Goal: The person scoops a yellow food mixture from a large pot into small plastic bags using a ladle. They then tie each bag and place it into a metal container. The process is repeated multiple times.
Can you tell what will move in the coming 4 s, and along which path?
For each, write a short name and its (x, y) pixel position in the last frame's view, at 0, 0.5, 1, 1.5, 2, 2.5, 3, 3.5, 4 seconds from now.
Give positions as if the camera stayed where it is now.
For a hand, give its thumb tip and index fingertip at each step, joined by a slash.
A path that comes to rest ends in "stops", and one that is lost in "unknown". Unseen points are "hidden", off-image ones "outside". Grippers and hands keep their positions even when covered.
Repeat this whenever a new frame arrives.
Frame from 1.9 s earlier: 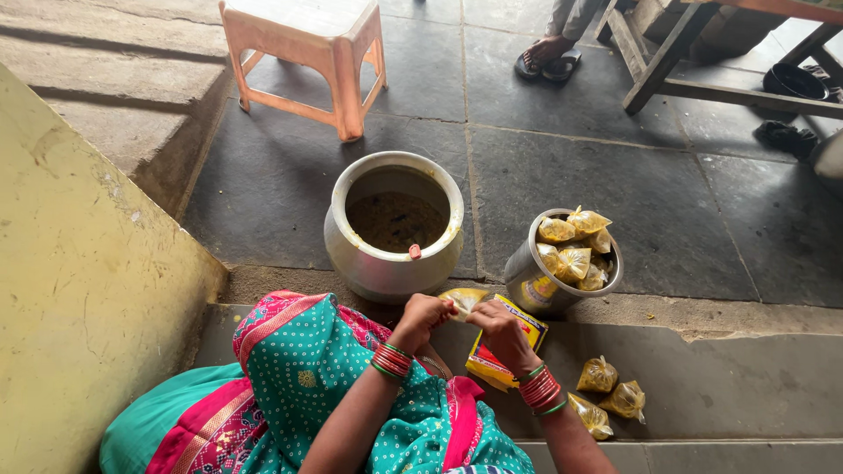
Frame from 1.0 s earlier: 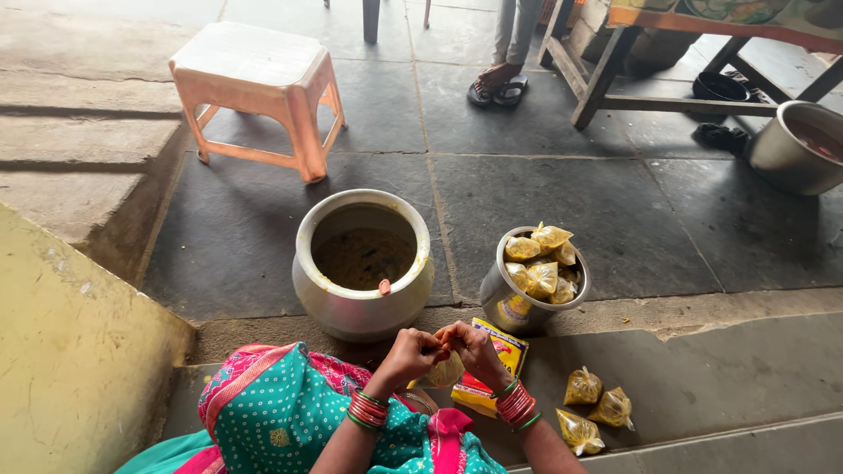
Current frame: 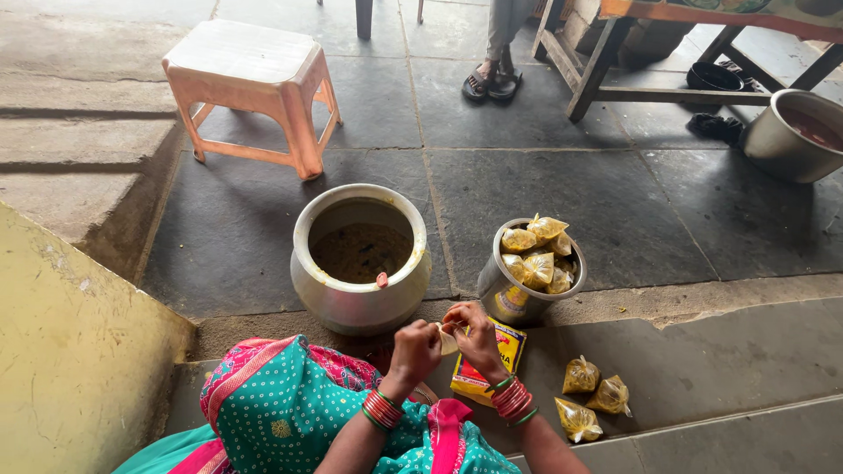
small plastic bag of yellow food: (447, 341) (445, 347) (443, 330) (439, 328) (440, 322) (434, 329) (452, 363) (452, 352) (440, 338)
left hand: (438, 336)/(438, 334) (446, 334)/(453, 339) (434, 325)/(435, 322) (431, 334)/(435, 328) (436, 328)/(432, 330) (440, 337)/(446, 335) (446, 350)/(446, 345) (444, 351)/(443, 341) (446, 342)/(449, 348)
right hand: (448, 327)/(447, 318) (441, 346)/(442, 329) (448, 325)/(447, 319) (442, 335)/(444, 326) (462, 312)/(457, 309) (455, 348)/(446, 342) (455, 334)/(453, 332) (449, 332)/(447, 327) (442, 351)/(445, 336)

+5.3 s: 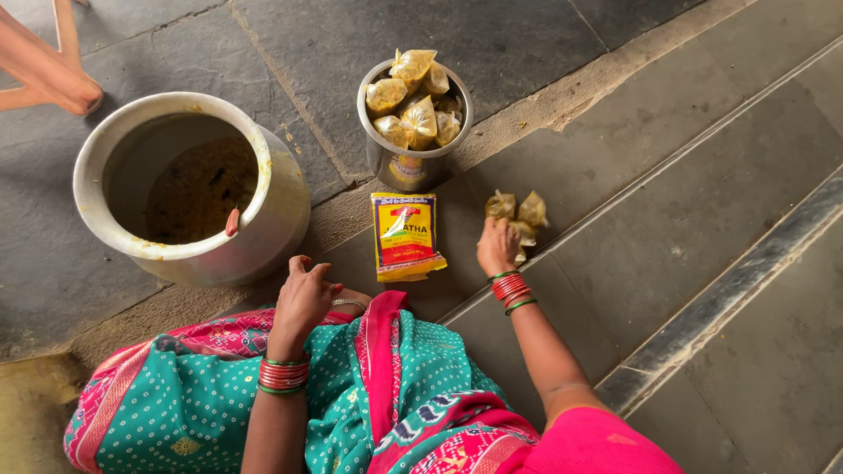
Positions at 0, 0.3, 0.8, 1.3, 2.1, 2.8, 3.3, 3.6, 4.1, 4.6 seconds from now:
small clear plastic bag: hidden hidden hidden hidden (388, 257) (340, 233) (335, 240) (317, 239) (331, 238) (320, 242)
left hand: (338, 285)/(326, 264) (334, 295)/(325, 291) (341, 298)/(327, 294) (345, 293)/(331, 293) (352, 283)/(341, 289) (331, 241)/(324, 248) (324, 253)/(321, 251) (297, 251)/(291, 238) (315, 245)/(317, 232) (301, 254)/(289, 237)
right hand: (479, 236)/(489, 221) (405, 301)/(415, 292) (399, 289)/(399, 256) (402, 279)/(403, 280) (395, 239)/(393, 238) (362, 224)/(362, 221) (340, 236)/(344, 229) (355, 229)/(352, 213) (367, 230)/(367, 218) (352, 232)/(362, 211)

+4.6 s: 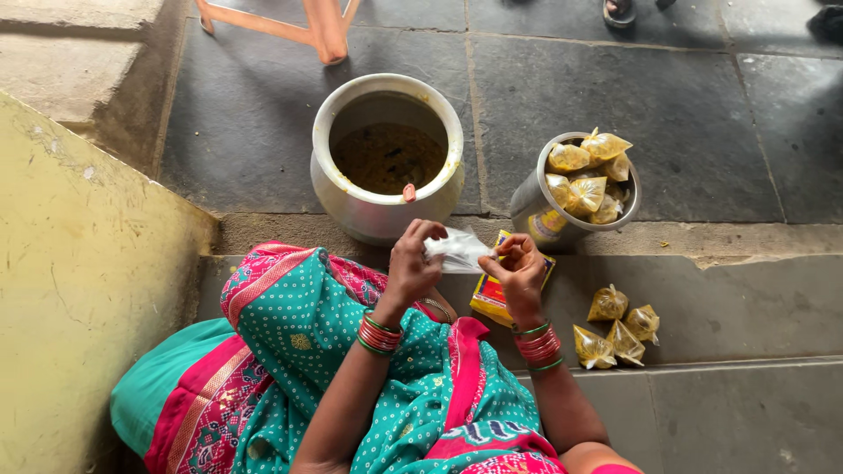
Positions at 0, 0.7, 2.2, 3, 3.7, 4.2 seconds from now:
small clear plastic bag: (457, 252) (424, 262) (327, 168) (322, 177) (327, 183) (323, 185)
long metal ladle with reddish handle: (408, 192) (408, 192) (384, 182) (413, 167) (398, 161) (389, 171)
left hand: (439, 252)/(440, 234) (395, 282)/(414, 253) (326, 168)/(311, 150) (307, 167)/(306, 157) (310, 179)/(308, 166) (304, 180)/(305, 170)
right hand: (484, 258)/(502, 246) (470, 202)/(462, 202) (390, 189)/(418, 200) (430, 169)/(432, 159) (449, 166)/(452, 162) (422, 183)/(426, 190)

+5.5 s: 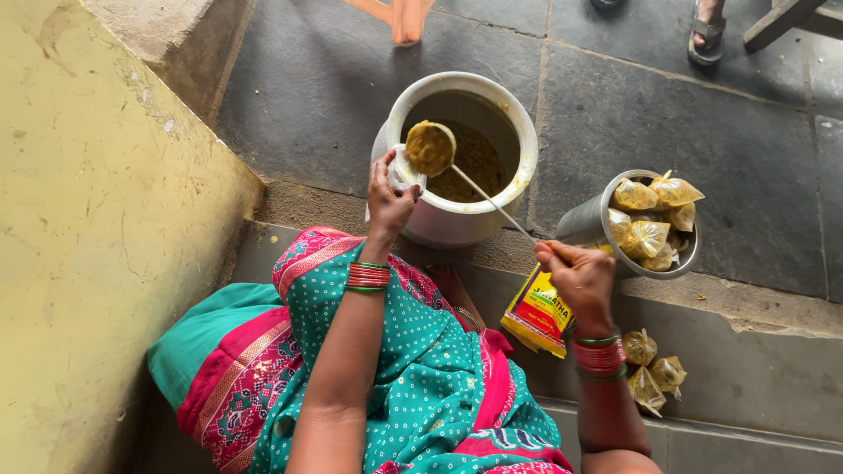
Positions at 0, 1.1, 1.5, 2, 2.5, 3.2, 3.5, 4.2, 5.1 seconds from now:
small clear plastic bag: (404, 172) (393, 168) (394, 173) (422, 216) (451, 245) (490, 280) (510, 291) (525, 290) (512, 272)
long metal ladle with reddish handle: (479, 192) (468, 182) (491, 188) (467, 210) stops
left hand: (419, 185)/(394, 147) (410, 178)/(376, 147) (408, 183)/(376, 151) (423, 231)/(415, 183) (449, 264)/(458, 218) (457, 260)/(469, 254) (491, 286)/(504, 271) (513, 276)/(518, 271) (496, 263)/(502, 264)
right hand: (543, 250)/(544, 239) (524, 247)/(524, 240) (508, 190)/(495, 200) (462, 219)/(447, 218) (469, 245)/(479, 236) (521, 278)/(522, 282) (536, 288)/(536, 290) (547, 287)/(542, 273) (539, 288)/(530, 278)

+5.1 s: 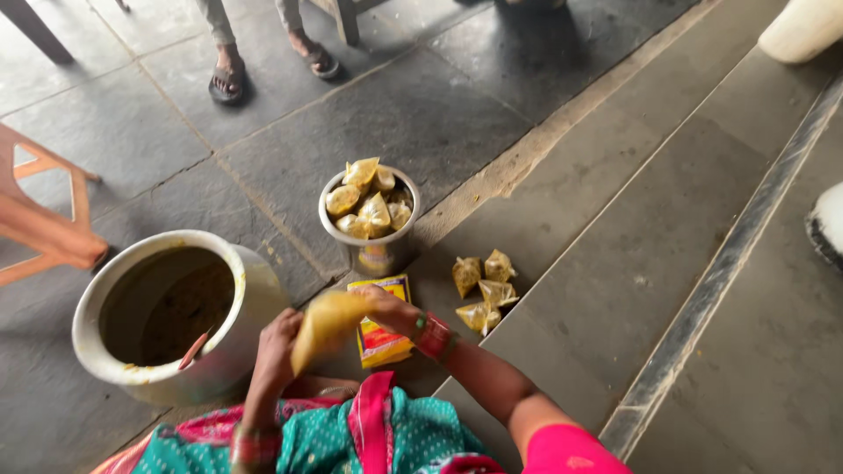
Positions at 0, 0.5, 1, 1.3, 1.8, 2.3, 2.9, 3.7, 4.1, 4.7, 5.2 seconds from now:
small clear plastic bag: (327, 327) (331, 316) (290, 270) (342, 351) (317, 330) (324, 330) (330, 332) (318, 329) (337, 365) (355, 354) (359, 346)
left hand: (304, 336)/(311, 330) (295, 333)/(304, 333) (289, 315)/(294, 313) (321, 365)/(324, 366) (290, 338)/(306, 352) (301, 334)/(314, 346) (325, 327)/(334, 324) (312, 335)/(320, 342) (331, 345)/(341, 351) (338, 342)/(335, 338) (343, 343)/(336, 326)
right hand: (360, 312)/(346, 315) (365, 298)/(359, 304) (340, 293)/(329, 298) (361, 334)/(357, 338) (328, 306)/(330, 303) (332, 329)/(329, 304) (335, 308)/(331, 303) (332, 375)/(327, 374) (330, 341)/(319, 345) (334, 327)/(330, 329) (341, 320)/(336, 321)

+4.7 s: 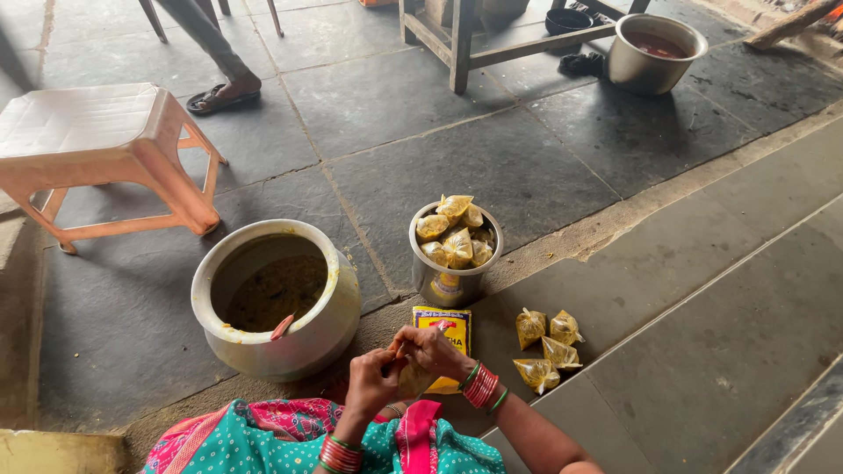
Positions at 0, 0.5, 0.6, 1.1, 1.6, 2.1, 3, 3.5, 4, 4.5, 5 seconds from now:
small clear plastic bag: (414, 378) (419, 371) (421, 372) (408, 364) (408, 367) (393, 351) (414, 349) (409, 354) (416, 391) (405, 367) (417, 367)
left hand: (400, 361)/(398, 357) (404, 363)/(402, 346) (401, 369)/(401, 342) (398, 362)/(397, 347) (404, 375)/(407, 383) (385, 357)/(386, 354) (410, 366)/(408, 354) (393, 353)/(402, 354) (412, 371)/(414, 365) (412, 375)/(415, 353) (405, 360)/(403, 357)
right hand: (401, 345)/(396, 347) (407, 341)/(402, 341) (409, 342)/(404, 341) (403, 345)/(400, 337) (398, 377)/(396, 360) (400, 364)/(400, 356) (434, 334)/(432, 331) (434, 342)/(431, 341) (419, 355)/(413, 352) (420, 351)/(417, 352) (424, 358)/(421, 343)

